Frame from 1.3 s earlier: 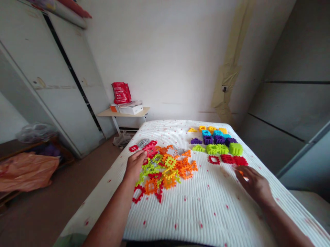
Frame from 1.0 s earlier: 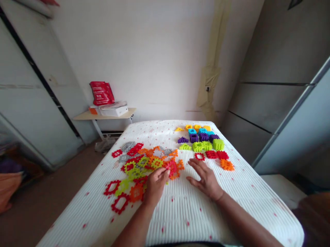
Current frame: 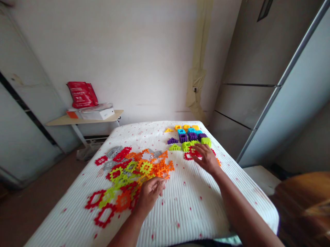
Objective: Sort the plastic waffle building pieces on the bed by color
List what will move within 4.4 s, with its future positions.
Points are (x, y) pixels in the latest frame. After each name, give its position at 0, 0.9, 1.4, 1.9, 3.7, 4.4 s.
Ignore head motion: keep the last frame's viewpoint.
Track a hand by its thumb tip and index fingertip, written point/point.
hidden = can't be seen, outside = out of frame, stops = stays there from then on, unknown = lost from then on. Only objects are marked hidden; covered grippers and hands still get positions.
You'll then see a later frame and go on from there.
small red square waffle piece: (101, 161) (101, 161) (101, 161) (101, 161) (103, 160) (169, 178)
left hand: (163, 182)/(165, 185) (165, 183)/(166, 189) (144, 177)/(146, 180) (105, 178)/(111, 174) (100, 158)/(102, 158) (165, 175)/(164, 161)
right hand: (192, 157)/(190, 150) (201, 156)/(197, 151) (198, 154)/(197, 149) (196, 155)/(194, 152) (189, 157)/(187, 155) (170, 185)/(165, 172)

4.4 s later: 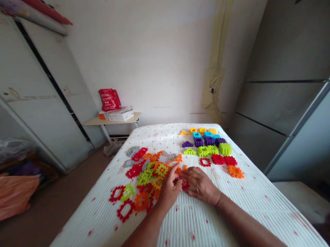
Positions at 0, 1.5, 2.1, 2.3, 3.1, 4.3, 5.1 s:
small red square waffle piece: (184, 183) (216, 158) (216, 158) (216, 158) (216, 158) (216, 158) hidden
red square waffle tile: (133, 172) (133, 172) (133, 172) (133, 172) (132, 170) (185, 169) (218, 155)
left hand: (179, 179)/(178, 164) (181, 179)/(183, 171) (137, 158)/(140, 156) (125, 164)/(127, 163) (134, 174)/(134, 170) (183, 171)/(182, 172) (185, 174)/(184, 173)
right hand: (185, 190)/(179, 177) (218, 159)/(214, 156) (215, 158)/(213, 155) (213, 158)/(212, 155) (212, 159)/(210, 156) (185, 181)/(185, 162) (215, 157)/(213, 150)

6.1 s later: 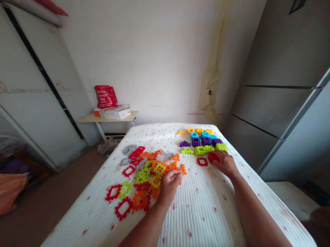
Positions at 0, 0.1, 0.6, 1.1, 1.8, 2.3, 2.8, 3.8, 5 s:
grey waffle piece: (129, 150) (129, 150) (129, 150) (132, 148) (130, 149) (135, 158) (146, 165) (143, 163) (143, 165)
left hand: (182, 175)/(183, 175) (180, 174)/(181, 174) (128, 152)/(129, 149) (134, 142)/(132, 141) (132, 151)/(133, 146) (135, 160)/(138, 149) (142, 166)/(148, 157) (138, 164)/(145, 160) (170, 175)/(171, 177)
right hand: (215, 159)/(212, 153) (214, 158)/(212, 152) (206, 160)/(204, 155) (204, 161)/(202, 157) (203, 161)/(200, 158) (199, 163)/(194, 160) (173, 159)/(169, 158) (176, 182)/(178, 173) (184, 178)/(185, 177)

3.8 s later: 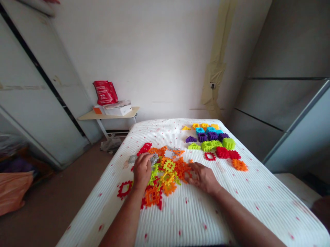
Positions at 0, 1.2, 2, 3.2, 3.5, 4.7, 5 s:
orange square frame piece: (187, 174) (186, 170) (184, 171) (226, 166) stops
left hand: (148, 160)/(154, 156) (181, 170)/(182, 172) stops
right hand: (187, 177)/(188, 168) (195, 172)/(195, 172) (187, 177)/(183, 165) (232, 166)/(229, 165) (239, 167)/(240, 161) (243, 166)/(248, 163) (225, 166)/(223, 164)

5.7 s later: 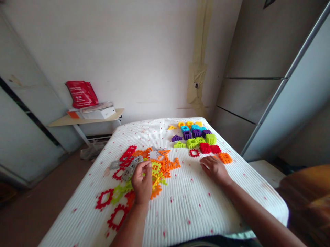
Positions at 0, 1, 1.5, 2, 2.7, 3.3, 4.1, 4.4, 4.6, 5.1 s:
orange triangle waffle piece: (175, 163) (175, 163) (181, 160) (182, 161) (201, 163) stops
orange triangle waffle piece: (166, 167) (166, 167) (166, 167) (166, 167) (166, 167) (166, 167) (168, 164) (168, 166) (173, 167) (199, 157)
left hand: (150, 166)/(150, 163) (162, 170)/(165, 168) (162, 169)/(165, 168) (163, 170)/(165, 168) (162, 169)/(165, 168) (152, 167)/(153, 164) (154, 167)/(157, 165) (159, 170)/(164, 165) (162, 173)/(166, 168) (162, 173)/(166, 168)
right hand: (202, 164)/(199, 165) (190, 157)/(183, 158) (182, 163)/(182, 162) (184, 163)/(182, 163) (205, 164)/(201, 164) (203, 162)/(200, 162) (169, 167)/(173, 162) (175, 167)/(174, 164) (178, 168)/(177, 165) (201, 161)/(196, 155)

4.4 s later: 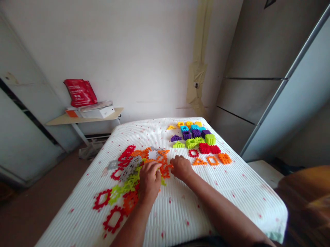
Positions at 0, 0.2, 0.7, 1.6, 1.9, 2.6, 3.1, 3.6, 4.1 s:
orange triangle waffle piece: (167, 167) (172, 167) (199, 158) (200, 159) (198, 157) (188, 178) (193, 166) (200, 161) (198, 162)
right hand: (174, 167)/(173, 165) (176, 168)/(176, 165) (200, 161)/(195, 155) (203, 162)/(197, 157) (201, 160)/(195, 153) (192, 182)/(188, 176) (197, 168)/(193, 166) (203, 162)/(199, 162) (202, 163)/(199, 162)

